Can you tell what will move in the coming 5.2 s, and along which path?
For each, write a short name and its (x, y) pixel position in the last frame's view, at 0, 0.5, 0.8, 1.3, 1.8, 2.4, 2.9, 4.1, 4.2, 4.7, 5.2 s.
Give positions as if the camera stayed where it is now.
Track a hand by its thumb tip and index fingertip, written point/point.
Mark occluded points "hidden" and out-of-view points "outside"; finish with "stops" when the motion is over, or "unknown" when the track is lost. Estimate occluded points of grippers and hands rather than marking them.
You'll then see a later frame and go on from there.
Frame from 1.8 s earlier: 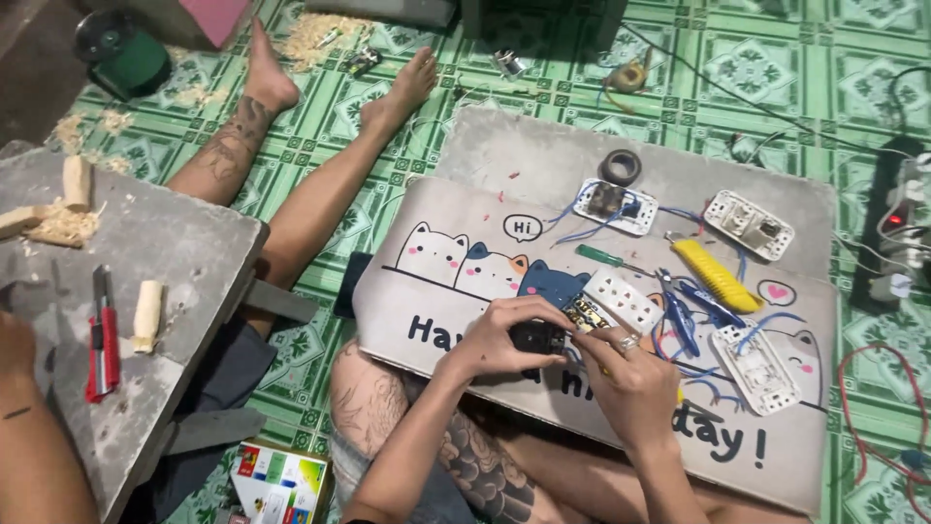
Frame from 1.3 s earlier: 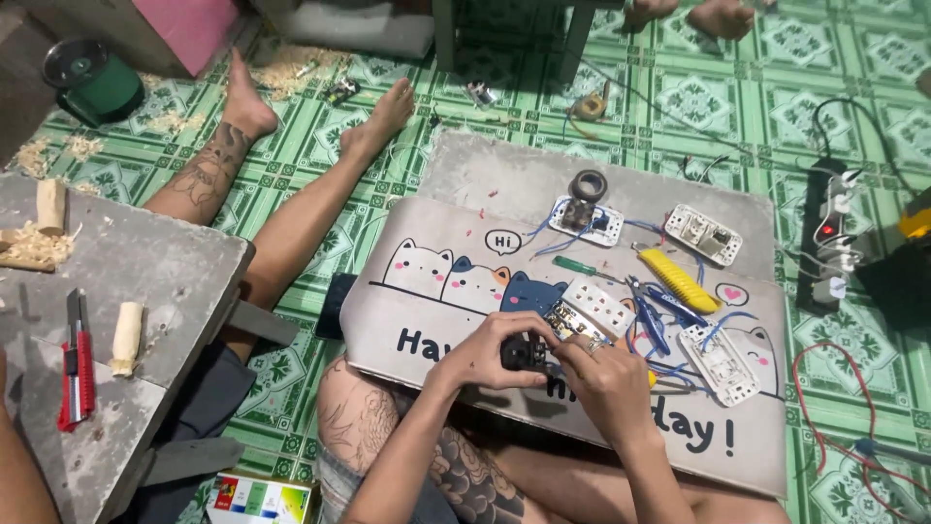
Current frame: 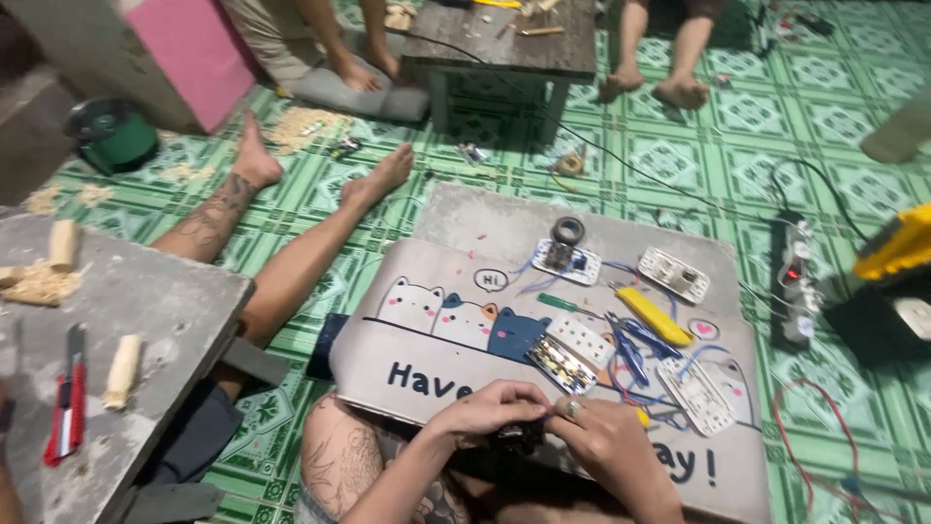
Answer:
black socket module with blue wires: (516, 435) (505, 442) (502, 442) (511, 443) (507, 436) (515, 429) (505, 423) (488, 369) (487, 367) (485, 366) (478, 365)
large yellow and red screwdriver: (640, 418) (640, 418) (640, 418) (640, 418) (640, 418) hidden hidden (616, 384) (617, 395) (633, 406) (560, 405)
left hand: (545, 412)/(553, 413) (540, 422)/(534, 429) (535, 423)/(530, 431) (537, 424)/(536, 434) (532, 415)/(539, 417) (538, 405)/(530, 417) (531, 403)/(531, 412) (489, 333)/(484, 345) (481, 331)/(485, 343) (474, 332)/(487, 337) (468, 334)/(472, 340)
right hand: (550, 414)/(555, 428) (542, 418)/(534, 415) (524, 436)/(530, 418) (533, 435)/(545, 417) (547, 424)/(546, 412) (545, 412)/(543, 409) (557, 402)/(538, 401) (602, 366)/(599, 363) (618, 374)/(620, 373) (662, 410)/(703, 412) (580, 433)/(623, 433)

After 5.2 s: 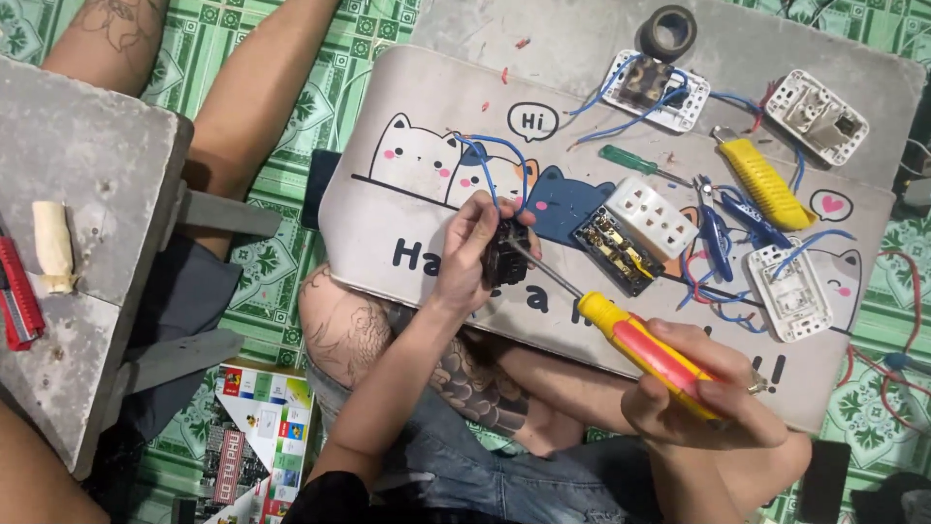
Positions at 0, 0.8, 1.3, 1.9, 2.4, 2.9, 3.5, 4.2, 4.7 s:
black socket module with blue wires: (506, 252) (509, 248) (512, 234) (500, 232) (515, 231) (515, 230) (511, 232) (504, 226) (510, 240)
large yellow and red screwdriver: (618, 327) (606, 318) (636, 273) (643, 256) (651, 253) (633, 248) (625, 265) (636, 266) (631, 272)
left hand: (495, 209)/(499, 217) (506, 209)/(503, 218) (520, 202)/(523, 211) (517, 203)/(517, 221) (524, 199)/(523, 216) (535, 202)/(535, 208) (531, 203)/(525, 214) (519, 204)/(513, 215) (527, 212)/(523, 220)
right hand: (651, 390)/(715, 395) (621, 364)/(644, 377) (667, 323)/(690, 270) (680, 287)/(706, 265) (677, 298)/(703, 270) (660, 286)/(672, 254) (650, 300)/(670, 247) (670, 293)/(693, 263) (677, 294)/(685, 273)

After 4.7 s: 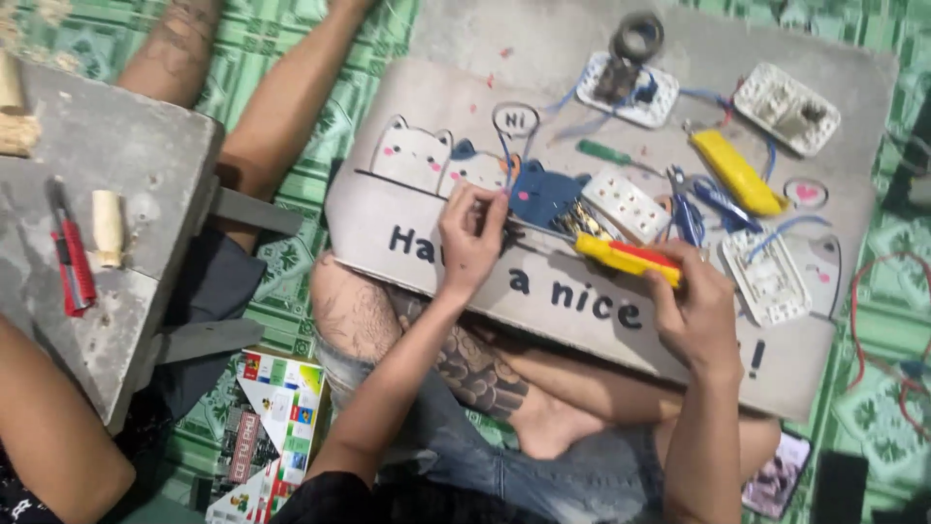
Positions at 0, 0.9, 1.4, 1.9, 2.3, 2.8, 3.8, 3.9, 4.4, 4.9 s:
black socket module with blue wires: (492, 221) (487, 213) (488, 213) (491, 211) (492, 214) (493, 216) (491, 214) (490, 214) (494, 219) (501, 240)
large yellow and red screwdriver: (605, 252) (602, 248) (612, 247) (615, 243) (613, 247) (607, 247) (605, 244) (606, 245) (609, 248) (626, 279)
left hand: (505, 194)/(504, 204) (503, 190)/(502, 197) (503, 190)/(505, 193) (508, 193)/(509, 197) (510, 195)/(510, 199) (511, 194)/(509, 206) (506, 192)/(504, 204) (504, 192)/(504, 205) (510, 197)/(510, 209) (525, 217)/(525, 219)
right hand: (646, 269)/(654, 250) (626, 271)/(636, 247) (635, 271)/(648, 247) (648, 258)/(652, 249) (637, 269)/(650, 241) (637, 260)/(642, 247) (622, 266)/(645, 241) (626, 263)/(649, 241) (630, 268)/(648, 249) (663, 288)/(644, 303)

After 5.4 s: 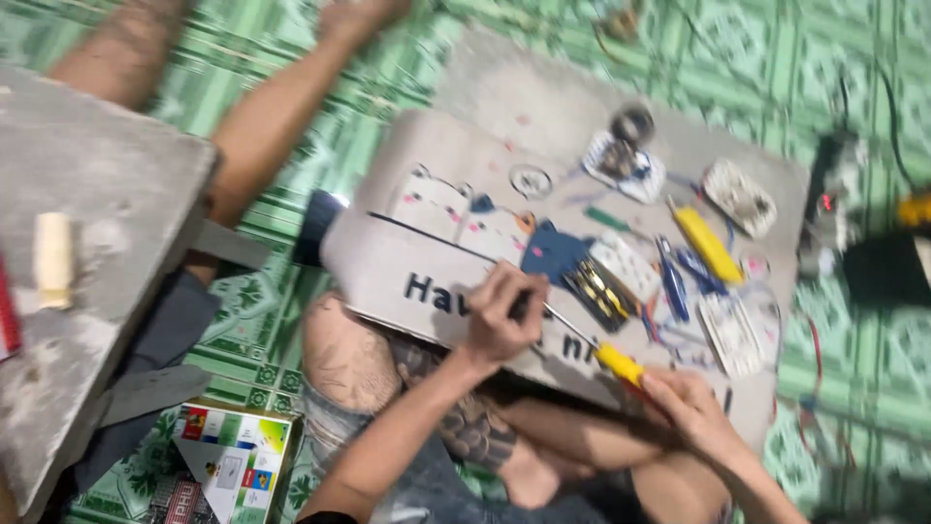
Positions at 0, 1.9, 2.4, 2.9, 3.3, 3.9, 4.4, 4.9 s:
black socket module with blue wires: (521, 304) hidden hidden (523, 273) (535, 284) (530, 281) stops
large yellow and red screwdriver: (623, 365) (674, 416) (689, 422) (644, 389) (626, 344) (660, 354) (659, 293) (615, 278)
left hand: (541, 281)/(538, 288) (561, 276)/(547, 262) (546, 282)/(542, 261) (538, 271)/(528, 251) (560, 304)/(549, 263) (543, 297)/(551, 275) (541, 289)/(548, 277) (548, 290)/(542, 276)
right hand: (643, 377)/(637, 399) (666, 431)/(656, 427) (690, 441)/(675, 431) (645, 394)/(636, 402) (623, 355)/(611, 352) (670, 380)/(693, 356) (677, 302)/(755, 280) (629, 283)/(692, 251)

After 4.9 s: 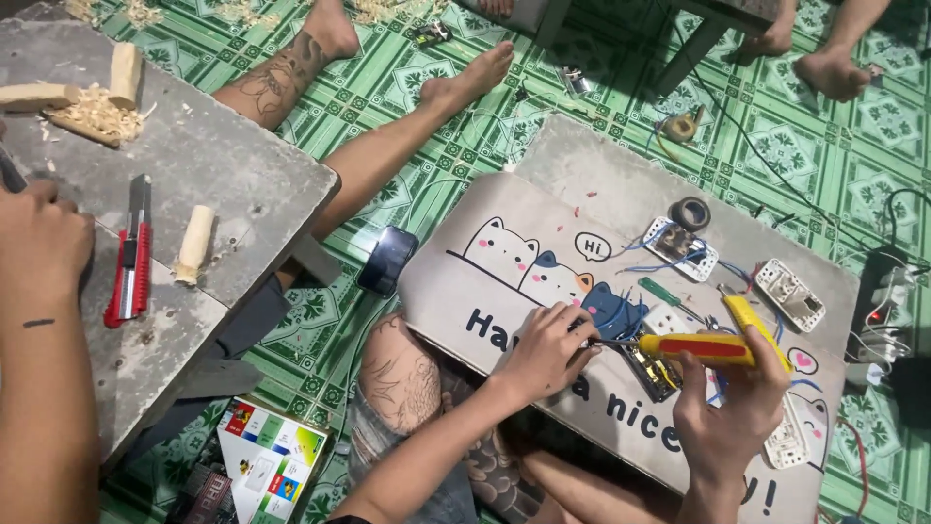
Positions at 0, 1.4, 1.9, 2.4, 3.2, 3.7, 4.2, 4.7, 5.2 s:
large yellow and red screwdriver: (673, 346) (636, 334) (631, 338) (632, 340) (646, 334) (660, 346) (647, 328) (628, 345) (726, 418)
left hand: (602, 350)/(596, 337) (599, 348)/(590, 340) (596, 351)/(590, 340) (597, 351)/(590, 342) (599, 349)/(588, 342) (594, 353)/(588, 347) (597, 352)/(587, 318) (598, 353)/(597, 329) (587, 355)/(592, 328)
right hand: (686, 354)/(751, 331) (656, 341)/(656, 301) (654, 338)/(654, 308) (647, 341)/(645, 325) (639, 321)/(641, 339) (635, 344)/(630, 346) (621, 240)/(613, 208) (614, 307)/(614, 297) (695, 360)/(690, 364)

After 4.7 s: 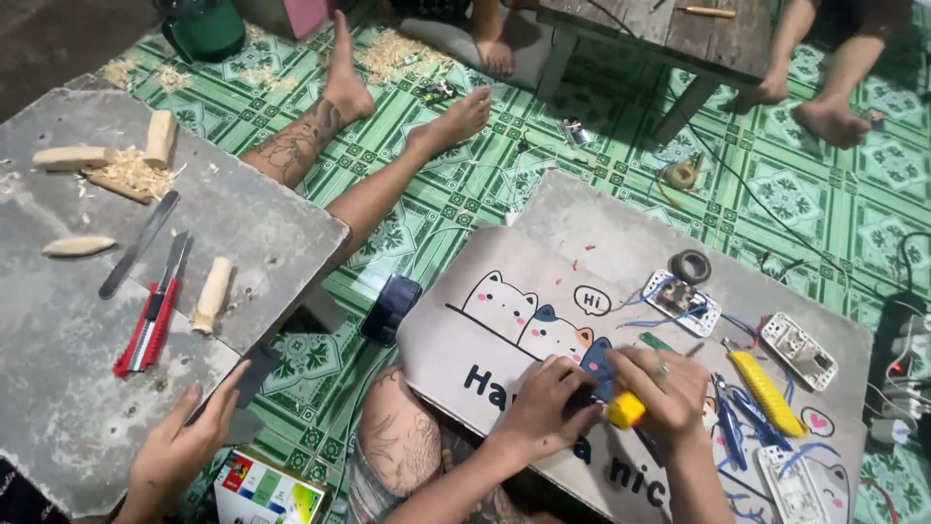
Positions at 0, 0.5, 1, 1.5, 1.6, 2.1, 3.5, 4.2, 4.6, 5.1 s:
black socket module with blue wires: (580, 397) (572, 403) (579, 396) (577, 390) (578, 390) (579, 398) (571, 400) (579, 400) (567, 358) (546, 314)
large yellow and red screwdriver: (624, 406) (732, 484) (725, 463) (687, 438) (688, 447) (650, 440) (597, 442) (621, 437) (674, 489) outside
left hand: (597, 410)/(595, 383) (587, 409)/(592, 381) (583, 403)/(593, 382) (588, 402)/(598, 387) (591, 403)/(597, 387) (592, 408)/(595, 387) (576, 413)/(595, 383) (587, 407)/(594, 385) (570, 368)/(581, 355) (615, 428)/(634, 405)
right hand: (609, 365)/(609, 354) (698, 419)/(692, 423) (693, 438)/(691, 453) (646, 421)/(650, 447) (642, 425)/(649, 451) (616, 425)/(619, 448) (601, 448)/(606, 453) (612, 436)/(618, 454) (645, 447)/(635, 468) outside/(728, 514)

